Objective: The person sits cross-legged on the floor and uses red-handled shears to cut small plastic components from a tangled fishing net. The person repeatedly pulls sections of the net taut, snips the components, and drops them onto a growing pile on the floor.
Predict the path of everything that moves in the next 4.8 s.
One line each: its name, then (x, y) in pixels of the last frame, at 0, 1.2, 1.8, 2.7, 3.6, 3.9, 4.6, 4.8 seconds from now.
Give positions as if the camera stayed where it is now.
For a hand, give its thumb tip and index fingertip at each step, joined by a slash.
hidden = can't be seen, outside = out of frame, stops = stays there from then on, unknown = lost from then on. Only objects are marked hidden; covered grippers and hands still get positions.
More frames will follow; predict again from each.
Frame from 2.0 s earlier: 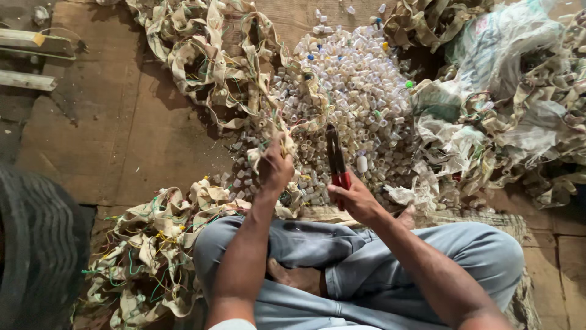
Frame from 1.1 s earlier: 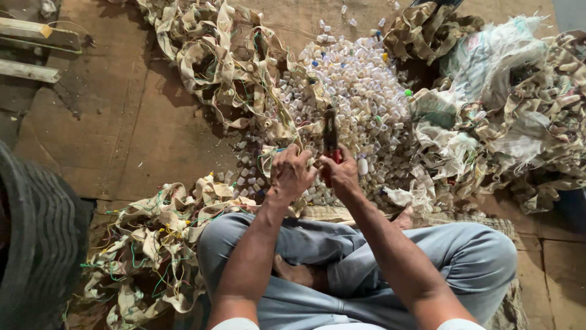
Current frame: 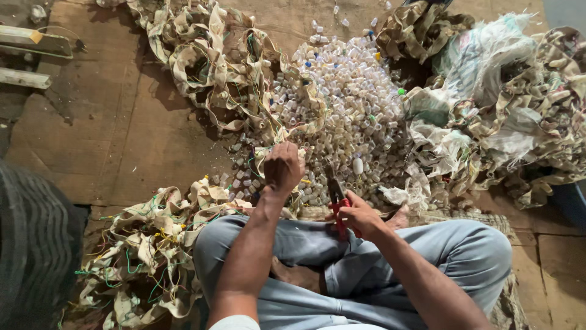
red-handled shears: (337, 199) (326, 178) (338, 182) (319, 138) (347, 158) (350, 152) (335, 154) (341, 151)
tangled beige net strip with colored threads: (284, 137) (285, 137) (280, 136) (283, 149) (296, 156) (297, 162) (283, 149) (284, 150)
left hand: (297, 154)/(295, 152) (300, 157)/(303, 157) (289, 153)/(287, 152) (285, 162)/(284, 143) (321, 176)/(317, 170) (287, 165)/(277, 166) (319, 176)/(316, 168) (316, 174)/(313, 167)
right hand: (339, 210)/(335, 201) (322, 198)/(333, 199) (330, 187)/(335, 195) (304, 157)/(311, 151) (335, 176)/(342, 167) (336, 168)/(343, 156) (323, 168)/(329, 159) (328, 164)/(335, 156)

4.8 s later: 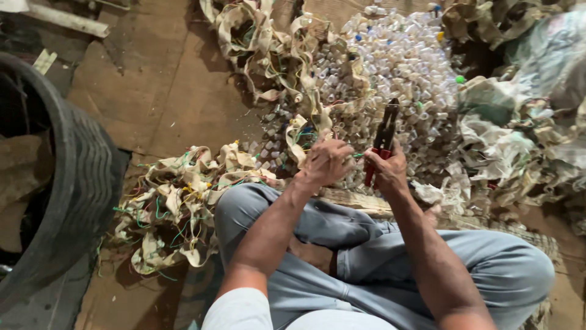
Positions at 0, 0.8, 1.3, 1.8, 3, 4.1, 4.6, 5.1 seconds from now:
red-handled shears: (384, 139) (364, 167) (347, 198) (368, 167) (356, 165) (358, 165) (361, 164) (358, 161)
tangled beige net strip with colored threads: (324, 131) (322, 123) (323, 117) (322, 116) (321, 116) (316, 119) stops
left hand: (354, 160)/(352, 151) (343, 140)/(340, 138) (337, 134)/(334, 132) (337, 136)/(334, 134) (340, 140)/(337, 136) (311, 140)/(307, 128) (311, 138)/(301, 125) (310, 143)/(307, 129)
right hand: (367, 151)/(376, 144) (367, 175)/(366, 177) (348, 216)/(344, 194) (370, 194)/(364, 181) (375, 191)/(370, 184) (357, 177)/(355, 184) (359, 175)/(353, 173) (355, 172)/(351, 169)

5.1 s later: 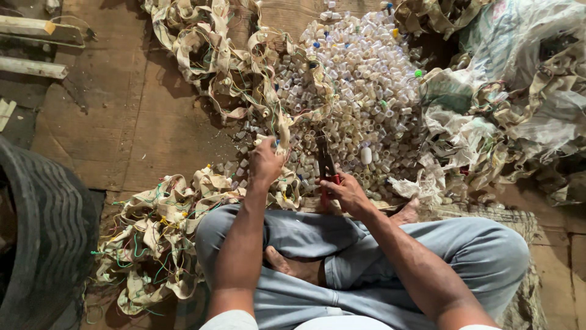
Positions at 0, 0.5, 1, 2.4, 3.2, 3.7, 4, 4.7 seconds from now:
red-handled shears: (326, 168) (313, 129) (351, 129) (332, 175) (337, 168) (333, 174) (336, 173) (343, 153)
tangled beige net strip with colored threads: (283, 136) (291, 135) (286, 134) (284, 132) (284, 133) (281, 138) (287, 133) (308, 159)
left hand: (279, 156)/(274, 142) (298, 159)/(300, 144) (291, 152)/(287, 139) (309, 149)/(309, 155) (304, 152)/(310, 150) (267, 129)/(269, 132) (292, 142)/(279, 140) (305, 185)/(313, 178)
right hand: (324, 180)/(321, 176) (301, 149)/(309, 132) (337, 149)/(342, 140) (338, 196)/(334, 186) (334, 182)/(336, 189) (331, 183)/(332, 190) (335, 178)/(327, 178) (328, 169)/(332, 160)

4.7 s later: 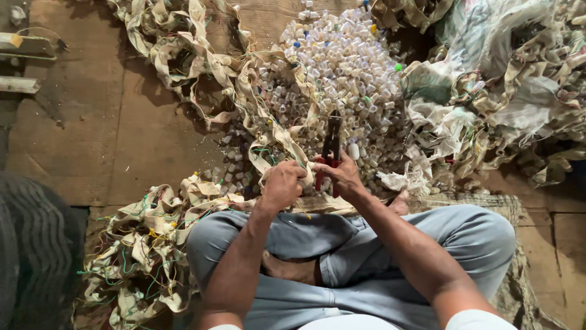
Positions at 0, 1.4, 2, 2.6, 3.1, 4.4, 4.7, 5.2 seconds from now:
red-handled shears: (331, 148) (332, 149) (313, 165) (313, 171) (314, 172) (320, 176) (316, 185) (324, 190)
tangled beige net strip with colored threads: (298, 158) (280, 138) (277, 134) (277, 137) (277, 137) (273, 138) (263, 141) (302, 145)
left hand: (296, 183)/(304, 176) (301, 152)/(301, 149) (290, 144)/(289, 140) (289, 151)/(293, 152) (291, 152)/(295, 152) (273, 142)/(267, 152) (262, 140)/(261, 143) (307, 169)/(310, 164)
right hand: (318, 166)/(321, 156) (327, 160)/(330, 151) (319, 184)/(318, 182) (323, 189)/(314, 176) (320, 192)/(324, 189) (317, 183)/(320, 190) (314, 189)/(320, 189) (324, 154)/(319, 150)

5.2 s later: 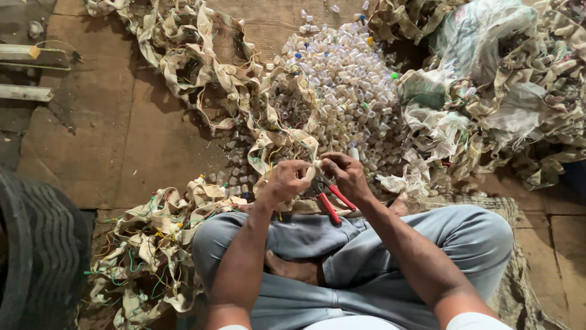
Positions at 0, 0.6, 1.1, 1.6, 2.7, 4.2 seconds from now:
red-handled shears: (326, 192) (326, 192) (324, 191) (323, 166) (311, 169) (332, 186)
tangled beige net strip with colored threads: (305, 152) (300, 149) (288, 139) (281, 138) (281, 139) (276, 140)
left hand: (310, 175)/(313, 171) (321, 168)/(317, 166) (302, 158)/(301, 142) (285, 146)/(280, 133) (293, 154)/(294, 141) (283, 142)/(280, 135)
right hand: (326, 161)/(321, 157) (335, 169)/(328, 159) (329, 203)/(341, 197) (327, 193)/(326, 192) (311, 188)/(319, 198) (310, 174)/(312, 175)

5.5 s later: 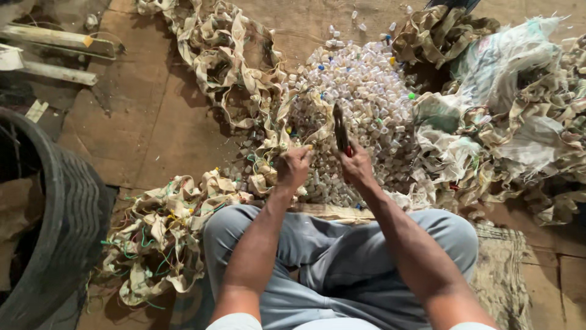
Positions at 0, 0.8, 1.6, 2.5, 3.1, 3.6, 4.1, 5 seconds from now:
red-handled shears: (342, 134) (318, 165) (318, 169) (329, 163) (326, 185) (332, 186) (340, 187) (340, 187)
left hand: (310, 152)/(309, 146) (300, 148)/(304, 150) (297, 151)/(295, 157) (300, 162)/(301, 153) (259, 144)/(262, 144) (281, 143)/(288, 144) (305, 167)/(307, 157) (302, 151)/(302, 156)
right hand: (332, 147)/(336, 141) (328, 194)/(319, 172) (326, 196)/(325, 176) (327, 178)/(332, 189) (327, 206)/(344, 212) (305, 169)/(300, 164) (322, 163)/(315, 159) (332, 164)/(336, 161)

